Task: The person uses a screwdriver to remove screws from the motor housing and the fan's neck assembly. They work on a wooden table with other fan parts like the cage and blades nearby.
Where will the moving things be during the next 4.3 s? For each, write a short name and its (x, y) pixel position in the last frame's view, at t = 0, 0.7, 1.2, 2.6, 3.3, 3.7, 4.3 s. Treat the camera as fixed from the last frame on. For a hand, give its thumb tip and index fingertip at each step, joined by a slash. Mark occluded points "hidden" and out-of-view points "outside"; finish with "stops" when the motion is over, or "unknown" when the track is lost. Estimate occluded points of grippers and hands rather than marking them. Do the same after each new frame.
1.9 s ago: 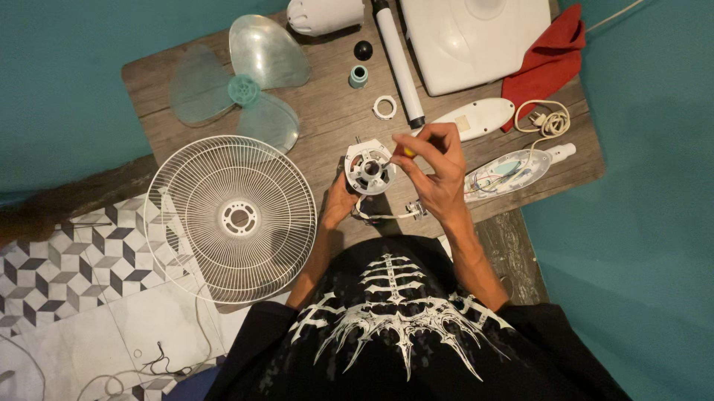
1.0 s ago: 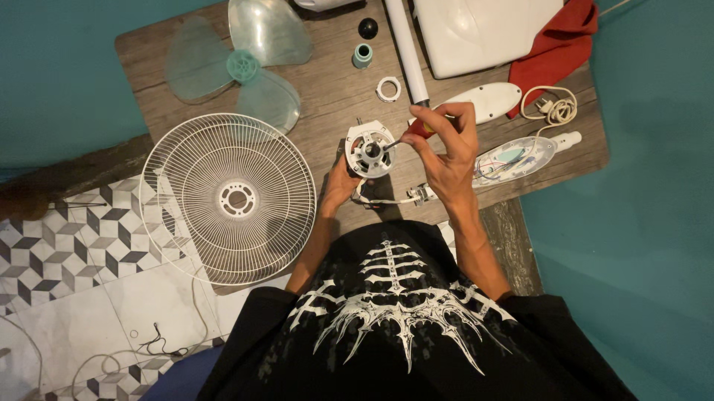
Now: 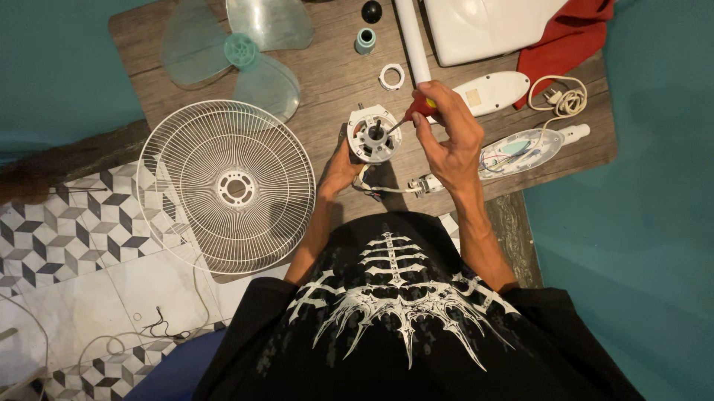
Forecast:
red screwdriver with yellow cap: (412, 114) (403, 117) (398, 115) (386, 111) (394, 102) stops
white round fan motor housing: (374, 135) (356, 141) (359, 139) (360, 122) stops
left hand: (373, 165)/(358, 127) (346, 166)/(338, 124) (357, 143)/(363, 129) (362, 125)/(371, 111) (364, 119)/(369, 107) (365, 118)/(370, 111) (364, 121)/(369, 113)
right hand: (416, 116)/(421, 86) (412, 114)/(422, 86) (408, 110)/(418, 83) (386, 112)/(393, 89) (388, 100)/(406, 69) (394, 95)/(413, 72) (404, 87)/(418, 63)

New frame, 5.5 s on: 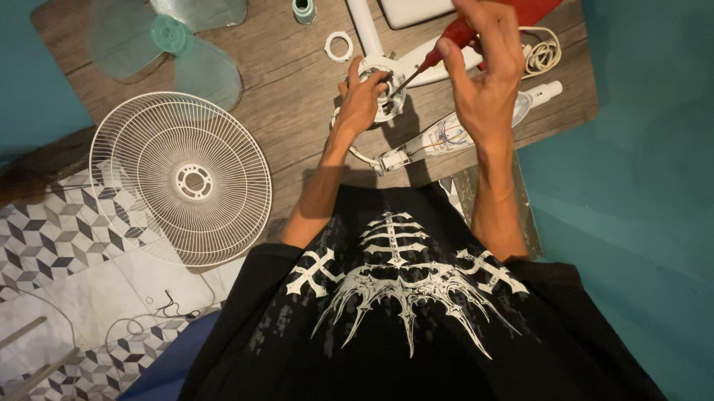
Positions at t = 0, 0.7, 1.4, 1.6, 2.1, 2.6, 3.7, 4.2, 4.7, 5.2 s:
red screwdriver with yellow cap: (435, 57) (434, 64) (426, 65) (428, 65) (436, 61) (429, 59) (429, 80) (431, 78) (433, 83) (427, 80)
white round fan motor housing: (382, 89) (380, 90) (377, 88) (378, 90) (380, 90) (379, 89) (382, 95) (401, 98) (405, 108) (396, 103)
left hand: (382, 87)/(387, 78) (382, 84)/(385, 77) (378, 83)/(384, 77) (380, 84)/(384, 77) (380, 83)/(384, 74) (380, 82)/(385, 76) (383, 93)/(360, 62) (371, 95)/(369, 78) (396, 135)/(390, 75) (398, 127)/(389, 82)
right hand: (446, 39)/(457, 4) (436, 44)/(460, 22) (433, 56)/(445, 20) (432, 53)/(457, 18) (442, 38)/(465, 7) (437, 42)/(459, 5) (409, 78)/(418, 68) (410, 80)/(418, 75) (414, 88)/(416, 79) (406, 82)/(412, 72)

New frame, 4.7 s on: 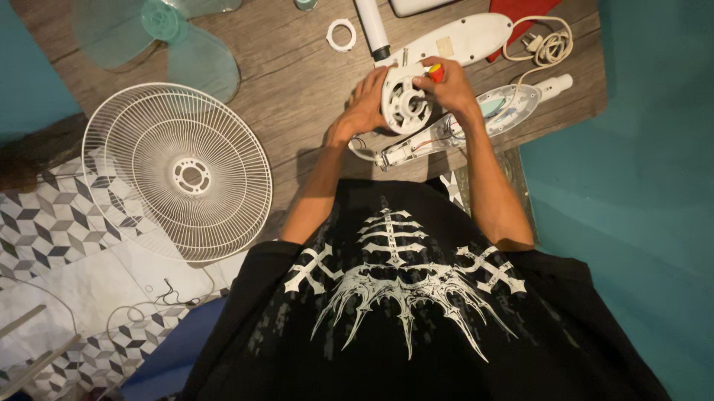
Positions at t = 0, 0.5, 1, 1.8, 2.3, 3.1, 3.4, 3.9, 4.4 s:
red screwdriver with yellow cap: (435, 75) (429, 71) (441, 58) (476, 86) (465, 83) (467, 85) (470, 79) (478, 71) (457, 62)
white round fan motor housing: (405, 100) (396, 95) (395, 93) (392, 87) (392, 85) (391, 82) (389, 80) (401, 77) (385, 79)
left hand: (396, 129)/(390, 66) (398, 121)/(389, 74) (395, 118)/(384, 72) (399, 115)/(381, 67) (398, 117)/(380, 66) (398, 113)/(381, 67) (397, 113)/(379, 64) (400, 107)/(390, 61) (386, 107)/(373, 70)
right hand: (415, 79)/(418, 70) (407, 74)/(413, 63) (418, 54)/(427, 54) (533, 33)/(519, 62) (516, 35)/(503, 62) (525, 36)/(512, 68) (532, 26)/(519, 56) (530, 18)/(518, 45) (488, 9)/(481, 29)

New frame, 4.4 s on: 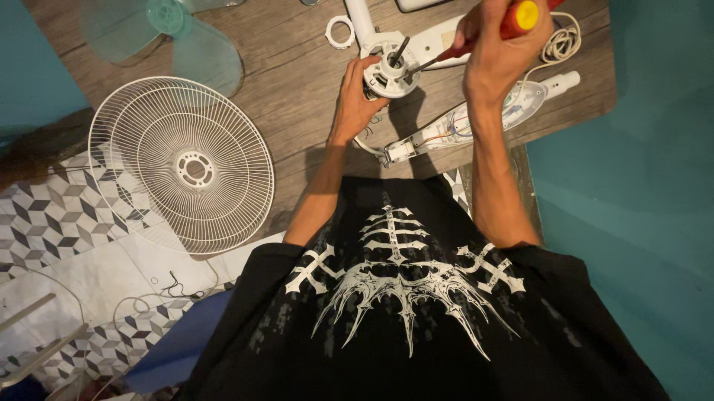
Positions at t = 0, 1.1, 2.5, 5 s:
red screwdriver with yellow cap: (463, 47) (425, 33) (448, 17) (443, 8)
left hand: (390, 97)/(377, 59) (382, 100)/(365, 59) stops
right hand: outside/(488, 12) (429, 2)/outside outside outside

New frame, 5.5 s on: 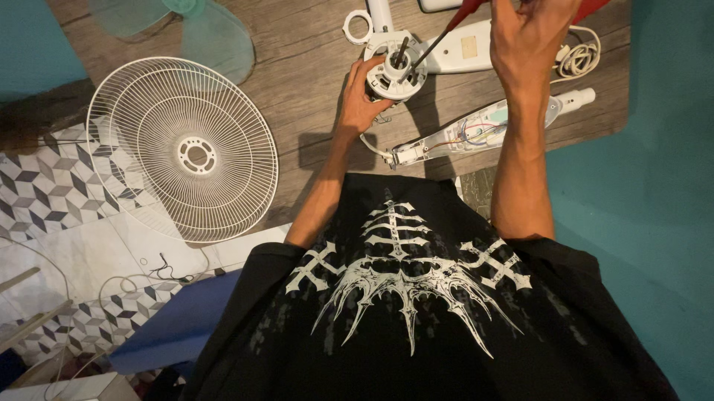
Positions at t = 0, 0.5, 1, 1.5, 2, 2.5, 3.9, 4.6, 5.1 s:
red screwdriver with yellow cap: (466, 11) (447, 21) (437, 27) (454, 24) (452, 25) (457, 25) (443, 28) (444, 21) (441, 18)
right hand: outside outside (452, 11)/(455, 3) outside outside outside (441, 2)/outside (446, 13)/outside (444, 14)/outside

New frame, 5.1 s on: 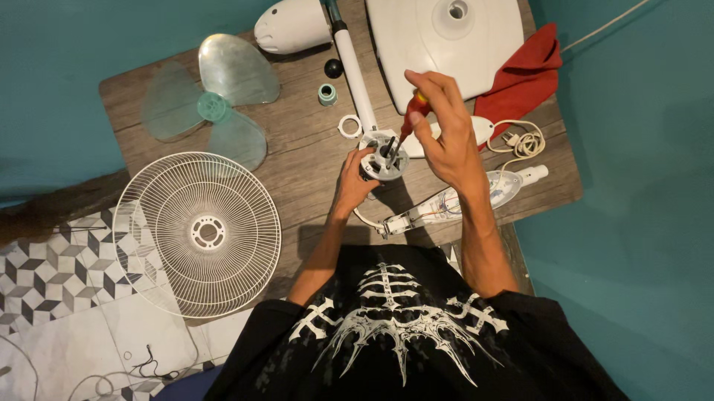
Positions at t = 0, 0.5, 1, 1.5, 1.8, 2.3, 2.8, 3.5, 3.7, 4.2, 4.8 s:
right hand: (412, 118)/(411, 81) (408, 116)/(406, 81) (390, 112)/(396, 82) (406, 119)/(411, 90) (404, 117)/(412, 82) (392, 97)/(408, 70) (409, 93)/(412, 75) (418, 88)/(420, 86) (420, 94)/(427, 90) (438, 98)/(434, 98) (434, 102)/(433, 96)

